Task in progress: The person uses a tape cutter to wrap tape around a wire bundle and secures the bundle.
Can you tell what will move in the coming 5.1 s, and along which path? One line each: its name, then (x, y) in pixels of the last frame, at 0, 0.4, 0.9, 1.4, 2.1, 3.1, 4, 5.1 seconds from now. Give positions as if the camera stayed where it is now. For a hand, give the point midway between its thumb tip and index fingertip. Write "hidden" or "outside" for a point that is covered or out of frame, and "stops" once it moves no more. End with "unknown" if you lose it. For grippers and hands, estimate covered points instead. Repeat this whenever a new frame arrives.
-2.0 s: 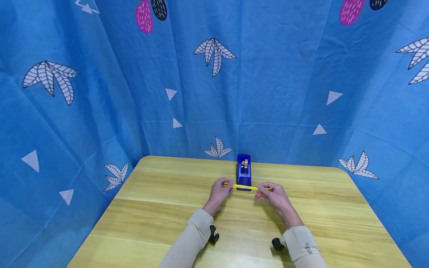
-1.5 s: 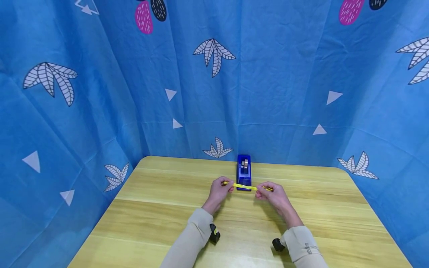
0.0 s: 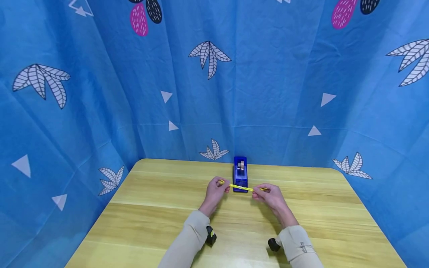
left hand: (230, 181) (232, 182) (231, 182) (232, 182) (231, 182) (232, 183) (242, 180) (244, 181)

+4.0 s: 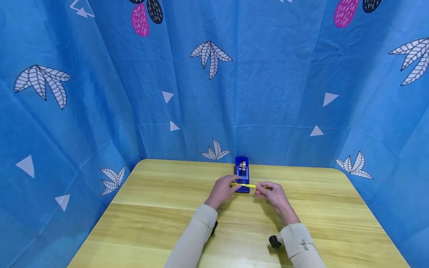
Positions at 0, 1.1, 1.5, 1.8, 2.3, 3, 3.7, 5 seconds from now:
yellow wire bundle: (248, 185) (246, 186) (245, 186) (245, 186) (244, 186) (243, 186) (245, 187) (240, 189)
left hand: (243, 181) (245, 181) (245, 181) (245, 181) (245, 182) (244, 183) (244, 181) (237, 187)
right hand: (257, 185) (250, 185) (246, 184) (246, 184) (245, 184) (244, 186) (246, 185) (243, 187)

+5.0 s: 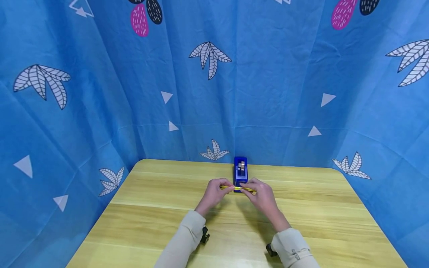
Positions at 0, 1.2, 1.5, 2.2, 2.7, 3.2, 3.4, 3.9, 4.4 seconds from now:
right hand: (242, 187) (241, 187) (241, 189) (241, 188) (242, 190) (242, 190) (242, 190) (245, 190) (251, 188)

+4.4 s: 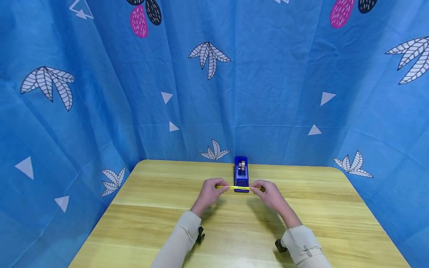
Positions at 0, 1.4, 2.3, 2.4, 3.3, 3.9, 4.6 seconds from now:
yellow wire bundle: (239, 188) (240, 188) (239, 190) (239, 191) (236, 196) stops
left hand: (231, 186) (229, 187) (228, 188) (227, 189) (225, 193) stops
right hand: (251, 188) (255, 188) (253, 188) (252, 189) (250, 195) stops

